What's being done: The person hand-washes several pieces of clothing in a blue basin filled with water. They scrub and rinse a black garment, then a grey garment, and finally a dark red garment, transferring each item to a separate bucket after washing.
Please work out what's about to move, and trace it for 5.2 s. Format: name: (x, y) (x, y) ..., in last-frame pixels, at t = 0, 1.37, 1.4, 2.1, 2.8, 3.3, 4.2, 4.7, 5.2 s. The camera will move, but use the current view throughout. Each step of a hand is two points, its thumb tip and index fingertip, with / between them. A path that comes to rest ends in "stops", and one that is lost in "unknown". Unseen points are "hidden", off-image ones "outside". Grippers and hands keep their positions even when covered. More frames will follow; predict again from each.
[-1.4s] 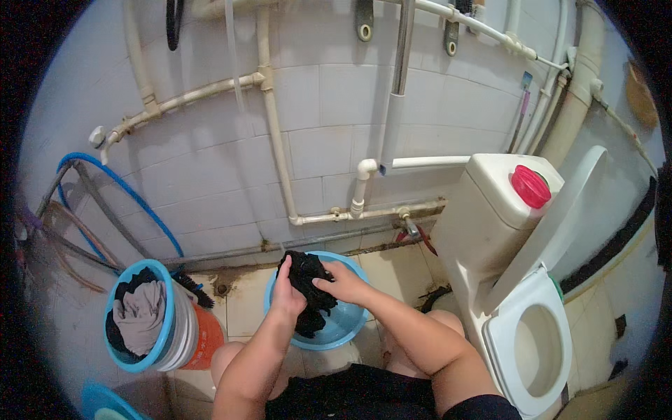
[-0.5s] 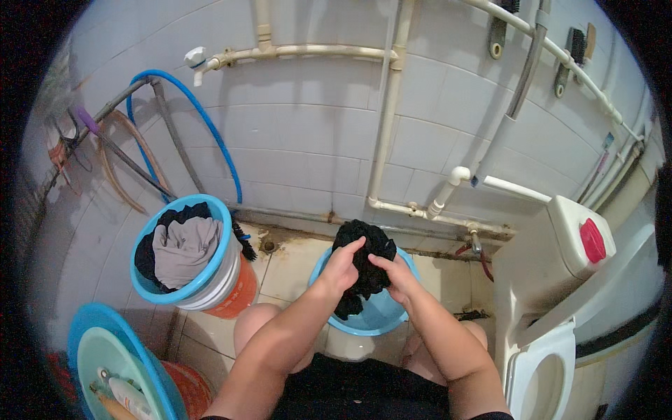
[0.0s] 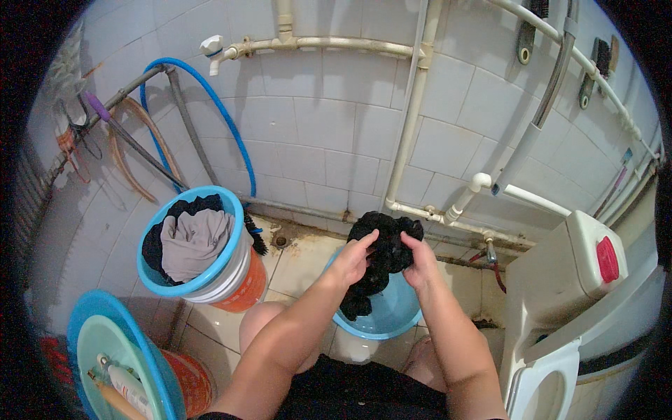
black garment: (378, 255) (371, 261) (370, 261) (376, 294) (374, 293) (380, 290) (372, 295) (371, 283) (371, 296)
left hand: (376, 230)/(385, 231) (367, 249)/(379, 231) (365, 249)/(378, 231) (357, 284)/(364, 270) (366, 327)/(374, 299) (368, 293)/(371, 280) (374, 317)/(371, 298) (367, 303)/(375, 302) (370, 300)/(373, 282)
right hand: (403, 233)/(397, 226) (389, 273)/(395, 241) (389, 276)/(394, 241) (412, 282)/(413, 274) (438, 282)/(444, 265) (436, 283)/(441, 264) (431, 295)/(434, 275) (427, 297)/(430, 277) (423, 298)/(425, 282)

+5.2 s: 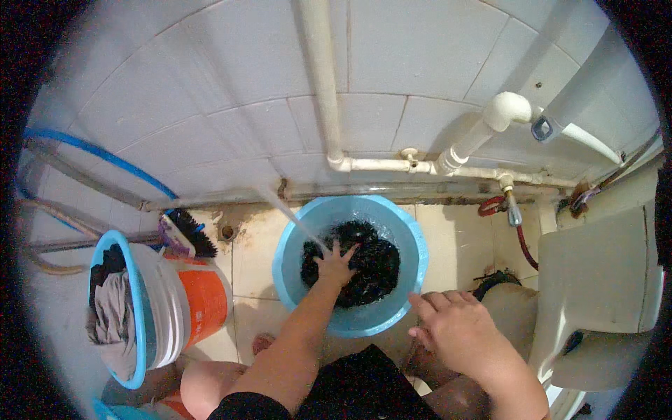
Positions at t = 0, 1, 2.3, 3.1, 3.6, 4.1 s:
left hand: (355, 268)/(354, 246) (337, 291)/(335, 277) (364, 248)/(356, 237) (368, 272)/(358, 236) (344, 243)/(331, 233) (369, 268)/(358, 237)
right hand: (417, 329)/(419, 296) (416, 335)/(416, 300) (405, 345)/(404, 310) (413, 351)/(412, 314) (408, 358)/(407, 322) (409, 346)/(407, 313)

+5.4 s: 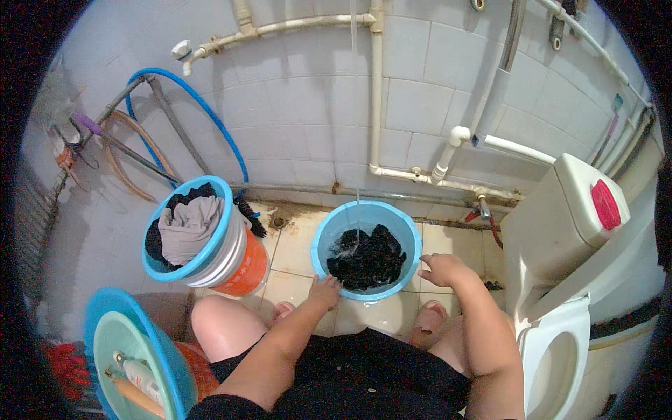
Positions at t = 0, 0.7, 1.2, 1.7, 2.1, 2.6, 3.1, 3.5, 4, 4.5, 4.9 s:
black garment: (368, 258) (368, 258) (368, 258) (368, 258) (368, 258) (368, 258) (365, 263) (367, 271) (369, 269) (366, 271) (367, 279)
left hand: (342, 293)/(340, 285) (314, 299)/(308, 296) (318, 300)/(313, 297) (332, 308)/(330, 298) (335, 306)/(336, 292) (338, 299)/(343, 287) (355, 284)/(350, 259) (364, 284)/(360, 261) (366, 259)/(361, 249) (364, 277)/(362, 256) (361, 260)/(357, 252)
right hand: (420, 273)/(423, 260) outside (359, 368)/(368, 357) (414, 263)/(410, 265) (421, 271)/(419, 266) (379, 300)/(390, 289) (371, 281)/(379, 255) (373, 276)/(372, 261) (373, 256)/(379, 248) (368, 287)/(375, 271) (379, 262)/(380, 259)

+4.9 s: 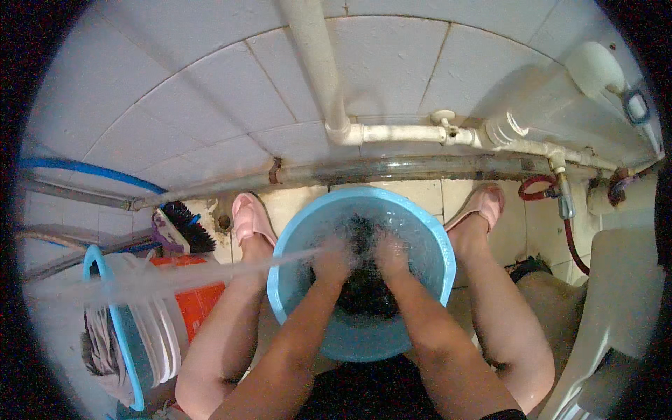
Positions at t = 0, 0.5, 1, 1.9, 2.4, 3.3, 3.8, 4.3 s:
black garment: (364, 271) (362, 293) (363, 284) (364, 289) (364, 291) (368, 273) (361, 274) (366, 270)
left hand: (351, 247)/(342, 233) (352, 285)/(344, 255) (356, 247)/(345, 232) (357, 261)/(355, 244) (364, 278)/(353, 252) (364, 268)/(357, 246) (360, 275)/(357, 253) (360, 239)/(353, 224)
right hand: (377, 245)/(378, 236) (362, 290)/(375, 269) (370, 247)/(377, 235) (367, 262)/(371, 245) (365, 268)/(384, 239) (399, 225)/(380, 233) (369, 269)/(370, 259) (382, 224)/(391, 220)

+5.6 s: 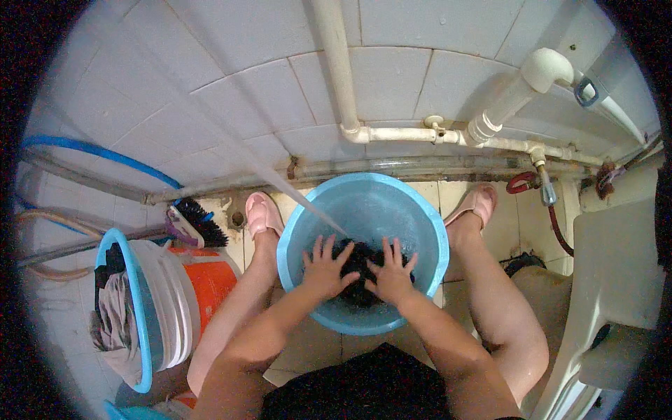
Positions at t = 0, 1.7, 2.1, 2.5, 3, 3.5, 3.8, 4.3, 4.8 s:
black garment: (360, 272) (369, 264) (363, 272) (366, 269) (361, 269) (369, 275) (371, 268) (367, 267) (375, 255)
left hand: (355, 275)/(350, 242) (365, 239)/(358, 223) (362, 279)/(358, 252) (358, 238)/(353, 224) (355, 278)/(348, 248) (354, 238)/(351, 230) (361, 249)/(355, 235) (362, 252)/(359, 238) (368, 250)/(360, 231)
right hand: (367, 283)/(371, 264) (378, 226)/(390, 217) (367, 274)/(371, 253) (376, 232)/(384, 225) (363, 279)/(375, 254) (378, 235)/(383, 226) (381, 232)/(392, 231) (375, 263)/(374, 250) (392, 218)/(393, 222)

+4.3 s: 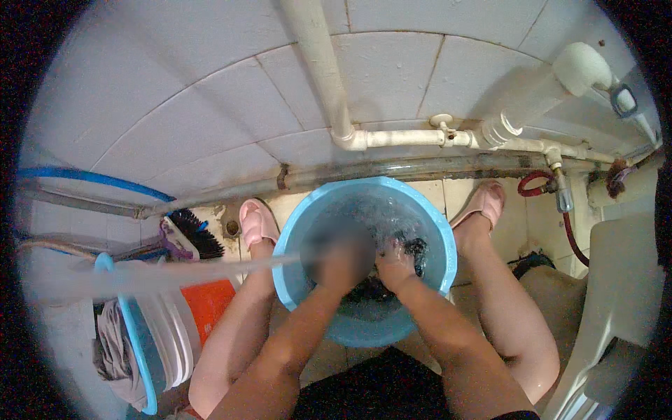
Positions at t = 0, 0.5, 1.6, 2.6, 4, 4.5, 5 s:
black garment: (370, 273) (377, 262) (368, 271) (369, 266) (361, 268) (360, 253) (369, 268)
left hand: (363, 258)/(360, 244) (369, 258)/(361, 236) (355, 253)/(340, 229) (359, 238)/(346, 227) (348, 292)/(345, 255) (351, 238)/(342, 217) (360, 293)/(359, 267)
right hand: (377, 267)/(377, 253) (394, 221)/(396, 223) (387, 237)/(396, 229) (384, 222)/(385, 224) (368, 296)/(374, 267) (366, 242)/(376, 222) (369, 261)/(390, 249)

